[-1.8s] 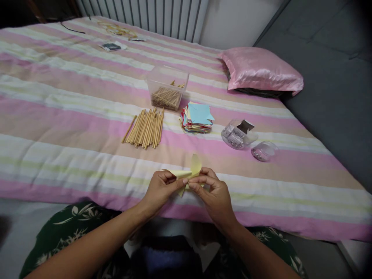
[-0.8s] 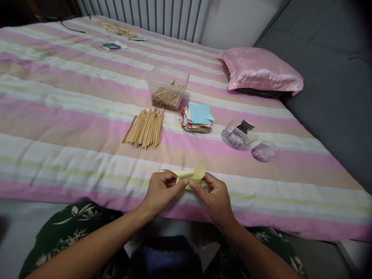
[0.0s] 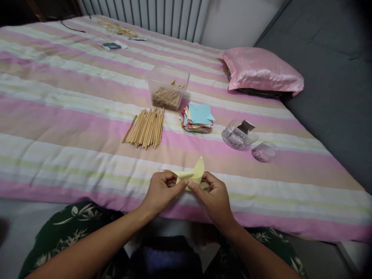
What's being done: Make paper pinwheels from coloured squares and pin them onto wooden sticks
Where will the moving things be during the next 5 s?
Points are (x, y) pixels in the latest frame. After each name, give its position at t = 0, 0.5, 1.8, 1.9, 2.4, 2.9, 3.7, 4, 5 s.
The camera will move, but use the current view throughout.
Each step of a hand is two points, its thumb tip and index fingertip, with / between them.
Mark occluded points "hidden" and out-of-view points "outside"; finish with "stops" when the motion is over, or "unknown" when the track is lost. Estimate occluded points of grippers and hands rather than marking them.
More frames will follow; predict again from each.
left hand: (189, 181)/(175, 191) (190, 181)/(174, 189) (190, 181)/(175, 193) (190, 182)/(178, 193) (189, 182)/(186, 188) (189, 182)/(187, 185) (190, 185)/(189, 182) stops
right hand: (189, 183)/(190, 179) (191, 185)/(194, 184) (192, 183)/(200, 173) (191, 183)/(194, 175) (190, 184)/(189, 179) stops

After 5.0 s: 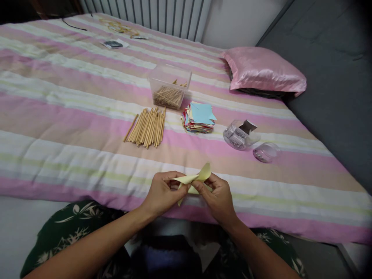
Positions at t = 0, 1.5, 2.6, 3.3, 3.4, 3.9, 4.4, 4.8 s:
yellow paper pinwheel: (194, 180) (198, 178) (214, 173) (223, 169) (223, 169) (225, 168) (225, 168) (218, 171)
wooden stick: hidden hidden hidden (185, 163) (183, 164) (183, 163) (173, 181) (172, 162)
left hand: (193, 185)/(193, 182) (191, 188)/(191, 178) (139, 140)/(141, 141) (162, 162)/(169, 161) (160, 158)/(167, 158) (173, 161)/(174, 151) (179, 163)/(175, 169) (179, 163)/(178, 161)
right hand: (194, 182)/(191, 178) (200, 181)/(198, 174) (215, 174)/(211, 168) (224, 170)/(233, 177) (225, 170)/(235, 179) (226, 169)/(232, 173) (227, 170)/(235, 177) (219, 173)/(218, 171)

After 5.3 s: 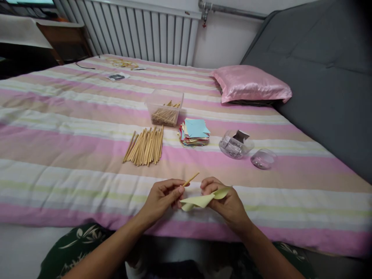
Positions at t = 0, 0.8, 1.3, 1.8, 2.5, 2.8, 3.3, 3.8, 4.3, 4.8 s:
wooden stick: (183, 186) (192, 194) (195, 194) (195, 195) (196, 195) (197, 195) (196, 195) (197, 196) stops
left hand: (186, 188)/(189, 186) (189, 199)/(197, 193) (189, 198)/(196, 198) (190, 199)/(197, 194) (189, 199)/(197, 199) (189, 200)/(197, 199) (190, 199)/(198, 198) (189, 201)/(198, 199) (188, 201)/(193, 205) (189, 201)/(194, 205)
right hand: (204, 201)/(205, 200) (209, 203)/(208, 200) (207, 201)/(207, 199) (208, 202)/(207, 200) (209, 203)/(209, 203) (208, 203)/(209, 204) stops

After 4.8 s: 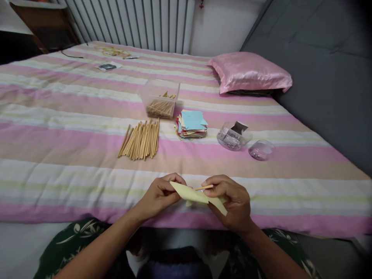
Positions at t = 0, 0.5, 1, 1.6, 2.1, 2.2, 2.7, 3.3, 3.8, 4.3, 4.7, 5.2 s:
yellow paper pinwheel: (198, 197) (198, 195) (198, 194) (198, 194) (200, 196) (200, 196) (198, 192) (210, 174) (209, 167) (210, 169) (211, 172) (201, 159)
wooden stick: (195, 190) (196, 189) (197, 188) (201, 189) (198, 189) (199, 189) (195, 189) (192, 189) (193, 185) (194, 187) (194, 189) (188, 180)
left hand: (186, 194)/(191, 198) (185, 194)/(190, 199) (185, 194)/(191, 199) (186, 195)/(192, 199) (188, 197)/(190, 201) (187, 197)/(191, 200) (188, 200)/(190, 205) (190, 195)/(196, 197) (191, 191)/(196, 197) (191, 192)/(197, 198) (191, 193)/(198, 200) (187, 185)/(192, 192)
right hand: (206, 198)/(207, 199) (206, 196)/(207, 195) (206, 195)/(207, 196) (205, 196)/(208, 198) (206, 193)/(210, 196) (206, 193)/(210, 196) (207, 192)/(211, 185) (212, 174)/(214, 163) (210, 172)/(208, 169) (211, 170)/(210, 169) (211, 171)/(213, 174) (211, 171)/(209, 165)

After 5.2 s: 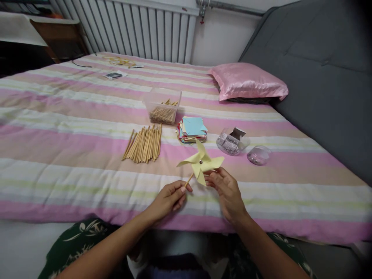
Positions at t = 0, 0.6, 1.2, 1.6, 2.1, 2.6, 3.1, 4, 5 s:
yellow paper pinwheel: (201, 162) (198, 158) (196, 157) (204, 164) (198, 159) (204, 166) (203, 165) (209, 166) (210, 166)
wooden stick: (188, 181) (187, 179) (186, 179) (190, 184) (185, 182) (192, 181) (193, 183) (194, 179) (196, 180)
left hand: (187, 186)/(192, 193) (187, 184)/(191, 189) (186, 185)/(190, 189) (190, 189)/(193, 194) (189, 186)/(190, 187) (190, 193)/(191, 192) (193, 196)/(196, 193) (187, 190)/(191, 188) (187, 190)/(192, 189)
right hand: (210, 173)/(208, 168) (206, 173)/(206, 179) (218, 168)/(216, 166) (211, 171)/(212, 165) (216, 171)/(216, 170) (200, 179)/(200, 180) (198, 179)/(196, 183) (217, 170)/(216, 169) (220, 170)/(219, 165)

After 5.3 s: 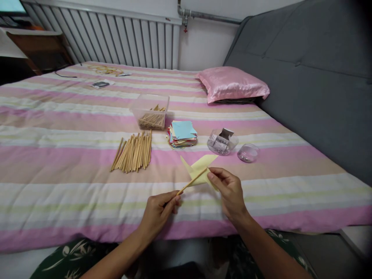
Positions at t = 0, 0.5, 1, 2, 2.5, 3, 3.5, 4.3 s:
yellow paper pinwheel: (201, 170) (205, 177) (200, 170) (187, 163) (201, 174) (203, 175) (202, 175) (193, 167)
wooden stick: (188, 186) (192, 189) (185, 184) (180, 188) (189, 195) (190, 197) (189, 197) (185, 198)
left hand: (179, 198)/(185, 196) (180, 199)/(185, 199) (179, 196)/(183, 192) (180, 195)/(187, 202) (187, 203)/(192, 210) (189, 204)/(195, 212) (189, 204)/(194, 212) (178, 195)/(181, 198)
right hand: (209, 173)/(209, 170) (216, 168)/(217, 168) (215, 172)/(215, 172) (195, 185)/(192, 176) (203, 177)/(201, 174) (203, 175)/(204, 175) (204, 175)/(202, 174) (184, 190)/(182, 194)

